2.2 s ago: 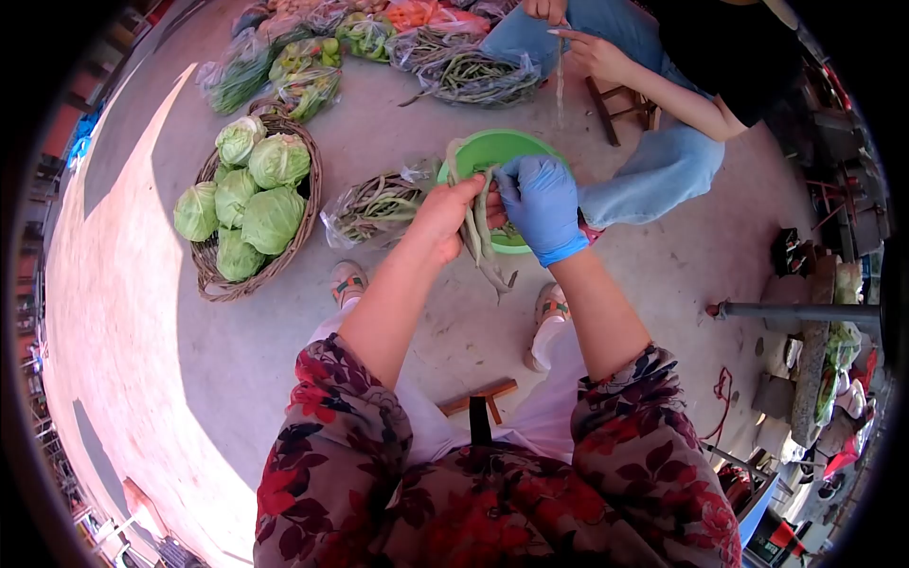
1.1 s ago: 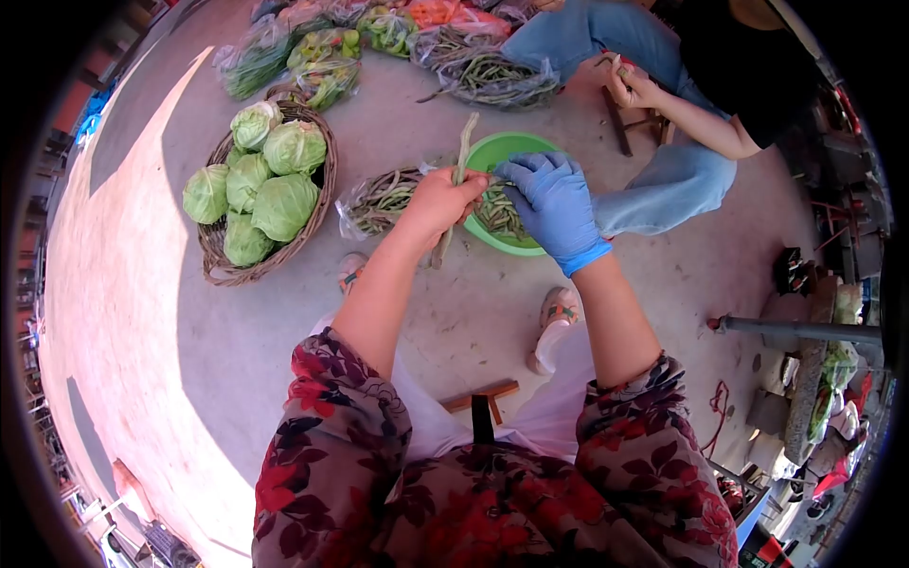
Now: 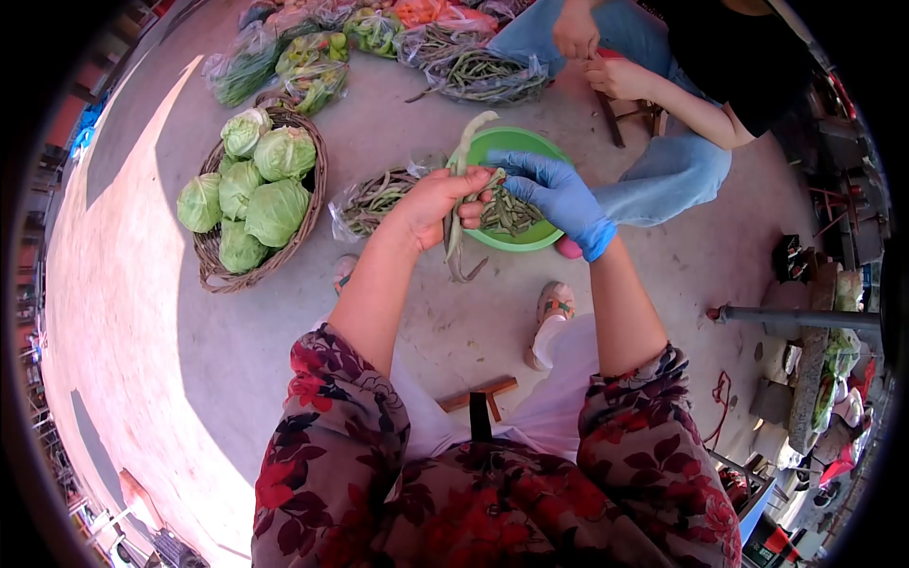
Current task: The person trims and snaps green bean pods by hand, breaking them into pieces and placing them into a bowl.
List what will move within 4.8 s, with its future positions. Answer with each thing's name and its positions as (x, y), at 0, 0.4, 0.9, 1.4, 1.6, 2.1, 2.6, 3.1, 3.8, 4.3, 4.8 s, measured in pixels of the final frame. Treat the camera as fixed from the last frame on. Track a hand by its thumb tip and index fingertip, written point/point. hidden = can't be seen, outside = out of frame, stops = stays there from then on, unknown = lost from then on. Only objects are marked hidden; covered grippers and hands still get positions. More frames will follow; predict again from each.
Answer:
bunch of green bean pods: (457, 199) (456, 199) (453, 200) (470, 183) (472, 190) (430, 194) (462, 181) (451, 194) stops
left hand: (484, 171)/(498, 177) (480, 169)/(495, 174) (480, 172)/(492, 176) (491, 188)/(493, 182) (498, 188)/(501, 187) (435, 152)/(444, 144) (478, 194)/(475, 178) (476, 171)/(483, 172) (483, 177)/(492, 182) (477, 170)/(486, 169) (467, 163)/(480, 166)
right hand: (510, 181)/(495, 161) (503, 183)/(496, 170) (522, 172)/(515, 142) (514, 168)/(514, 161) (516, 162)/(514, 156) (491, 213)/(487, 205) (493, 189)/(493, 176) (493, 174)/(488, 164) (511, 166)/(509, 154) (501, 173)/(496, 159) (549, 137)/(566, 120)

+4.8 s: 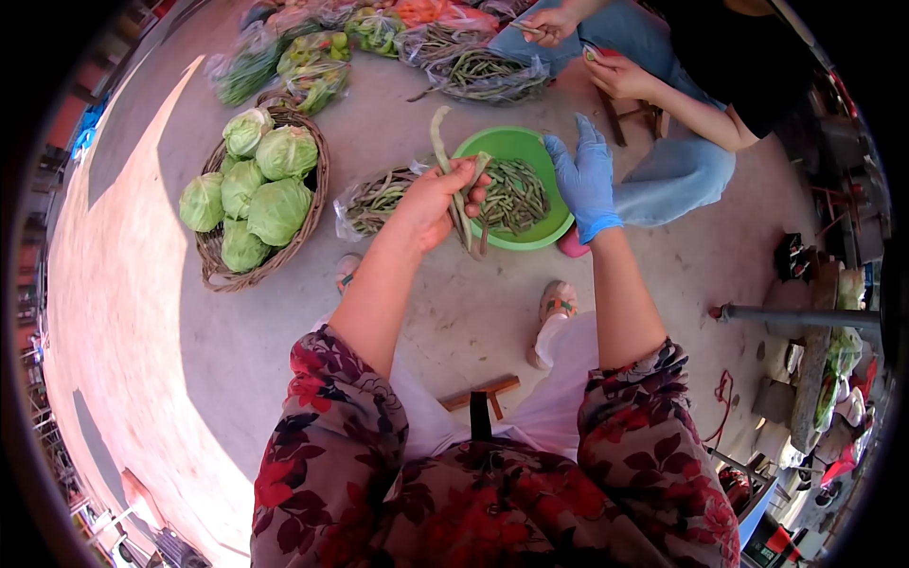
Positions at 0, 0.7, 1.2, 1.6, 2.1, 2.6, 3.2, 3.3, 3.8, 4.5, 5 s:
bunch of green bean pods: (459, 196) (458, 173) (459, 187) (467, 209) (472, 213) (466, 228) (460, 216) (465, 219) (453, 222) (459, 217) (461, 216)
left hand: (469, 162)/(483, 164) (483, 179)/(477, 182) (480, 163)/(480, 169) (491, 217)/(493, 213) (487, 181)/(494, 185) (479, 169)/(491, 187) (474, 164)/(487, 168) (485, 174)/(494, 176) (485, 175)/(496, 180) stops
right hand: (551, 135)/(568, 118) (511, 174)/(508, 150) (504, 164)/(492, 158) (569, 134)/(578, 120) (519, 175)/(513, 164) (495, 179)/(509, 178) (507, 167)/(506, 153) (504, 177)/(501, 160) (509, 181)/(499, 162) (511, 176)/(498, 158) (494, 199)/(486, 187)

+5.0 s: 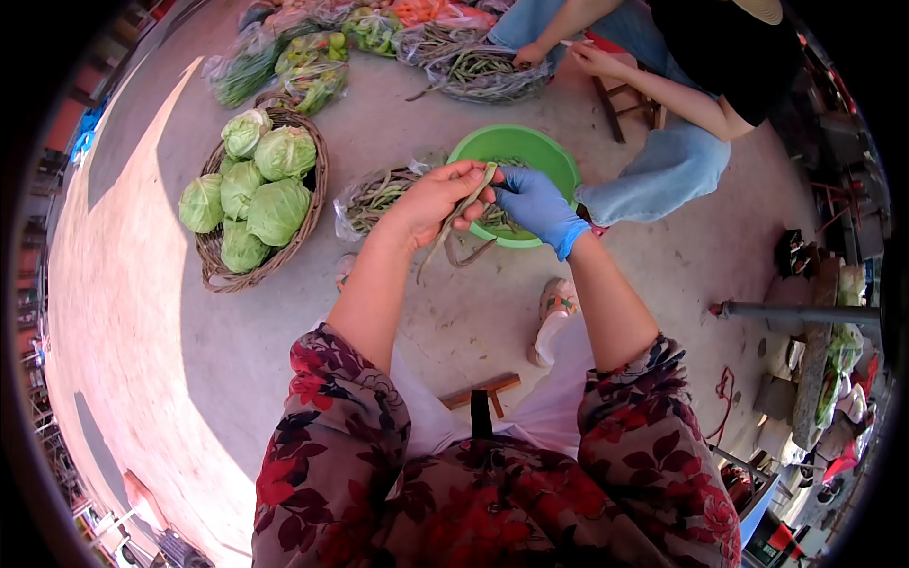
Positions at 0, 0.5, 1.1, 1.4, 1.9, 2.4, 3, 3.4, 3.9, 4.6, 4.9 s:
bunch of green bean pods: (457, 213) (461, 215) (453, 213) (460, 210) (463, 215) (465, 217) (459, 217) (453, 221) (461, 224) (450, 235) (468, 237)
left hand: (481, 170)/(496, 179) (483, 172)/(497, 183) (469, 169)/(481, 170) (479, 193)/(487, 198) (479, 164)/(494, 172) (484, 174)/(494, 187) (483, 185)/(491, 195) (476, 169)/(488, 172) (477, 166)/(486, 171) (482, 181)/(483, 189) (479, 162)/(484, 174)
right hand: (491, 196)/(482, 184) (505, 168)/(496, 164) (485, 177)/(492, 174) (507, 168)/(509, 151) (513, 144)/(499, 136) (502, 170)/(504, 168) (505, 174)/(503, 159) (497, 169)/(494, 163) (536, 137)/(543, 122) (496, 184)/(491, 173) (496, 170)/(489, 158)

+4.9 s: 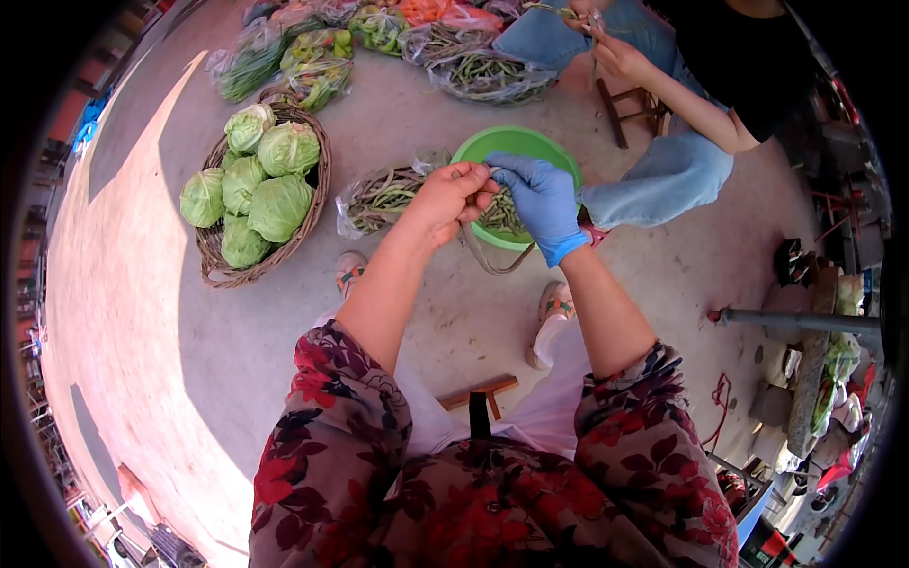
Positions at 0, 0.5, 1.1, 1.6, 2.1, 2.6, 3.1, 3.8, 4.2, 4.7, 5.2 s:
bunch of green bean pods: (472, 239) (469, 237) (473, 239) (465, 223) (459, 250) (457, 224) (447, 212) (448, 225) (438, 236) (472, 198) (482, 188)
left hand: (485, 164)/(490, 176) (475, 165)/(487, 170) (484, 164)/(490, 175) (500, 185)/(495, 194) (499, 189)/(500, 197) (461, 139)/(484, 148) (482, 181)/(488, 177) (439, 142)/(451, 141) (480, 184)/(493, 173) (488, 176)/(493, 175) (486, 182)/(488, 158)
right hand: (501, 173)/(495, 161) (560, 134)/(549, 124) (496, 212)/(494, 200) (514, 190)/(516, 184) (556, 136)/(552, 128) (468, 250)/(467, 256) (506, 175)/(502, 159) (481, 206)/(479, 198) (493, 183)/(489, 172) (501, 174)/(498, 161) (506, 175)/(505, 163)

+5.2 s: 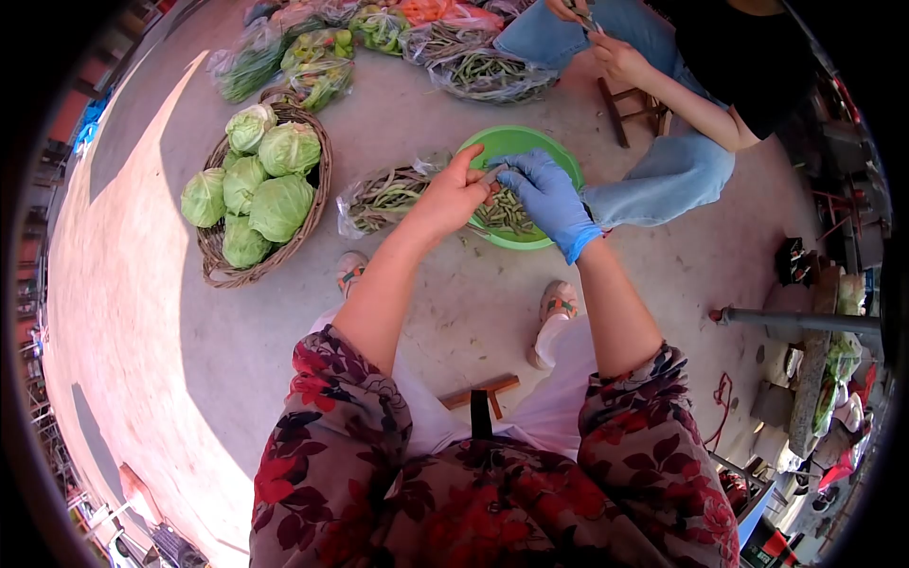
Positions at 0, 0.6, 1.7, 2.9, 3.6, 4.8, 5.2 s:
bunch of green bean pods: (483, 187) (477, 205) (613, 258) (644, 357) (660, 425) (627, 405) (595, 396)
left hand: (487, 181)/(489, 158) (489, 169)/(499, 169) (619, 250)/(616, 256) (653, 345)/(653, 337) (663, 416)/(661, 408) (623, 396)/(617, 385) (595, 398)/(583, 392)
right hand: (507, 175)/(506, 162) (503, 165)/(502, 156) (637, 263)/(636, 250) (692, 336)/(680, 328) (665, 434)/(672, 422) (650, 418)/(667, 394) (607, 408)/(614, 403)

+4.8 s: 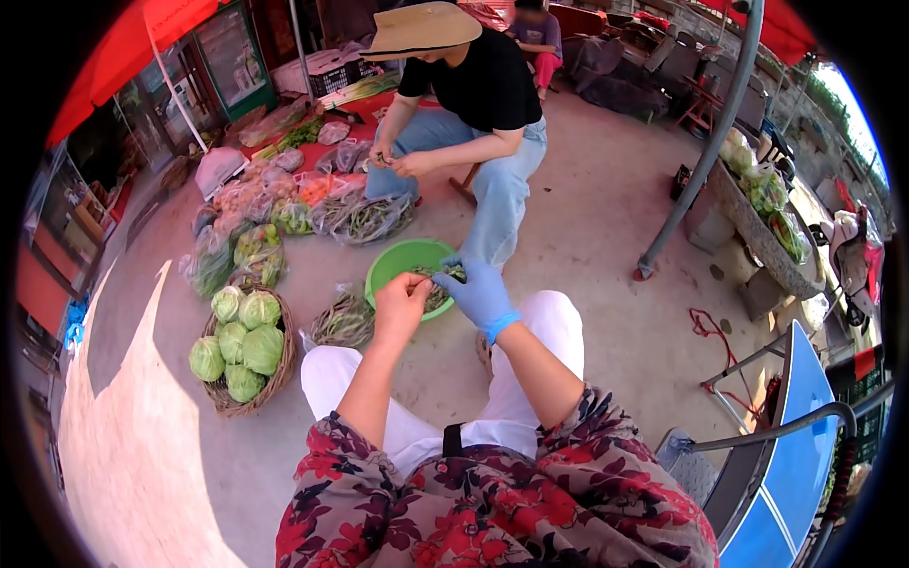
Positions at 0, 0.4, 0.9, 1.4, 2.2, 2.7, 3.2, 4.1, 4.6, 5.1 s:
bunch of green bean pods: (430, 284) (414, 293) (382, 314) hidden hidden hidden hidden hidden hidden hidden
dark purplish bean pod: hidden hidden hidden hidden hidden hidden hidden (330, 268) (364, 283) (362, 280)
light green bean pods: hidden hidden hidden hidden hidden (332, 319) (334, 318) (343, 254) (386, 224) (382, 225)
left hand: (426, 281)/(425, 283) (414, 294)/(412, 299) (372, 309)/(377, 317) (358, 285)/(359, 283) (265, 300)/(273, 297) (243, 314)/(252, 308) (245, 312)/(253, 305) (321, 247)/(323, 246) (377, 247)/(382, 251) (374, 241)/(382, 247)
right hand: (441, 277)/(445, 262) (425, 295)/(431, 293) (382, 311)/(383, 309) (404, 229)/(413, 226) (337, 301)/(337, 305) (341, 333)/(346, 325) (339, 337)/(342, 327) (339, 266)/(343, 268) (378, 237)/(380, 233) (381, 237)/(383, 231)

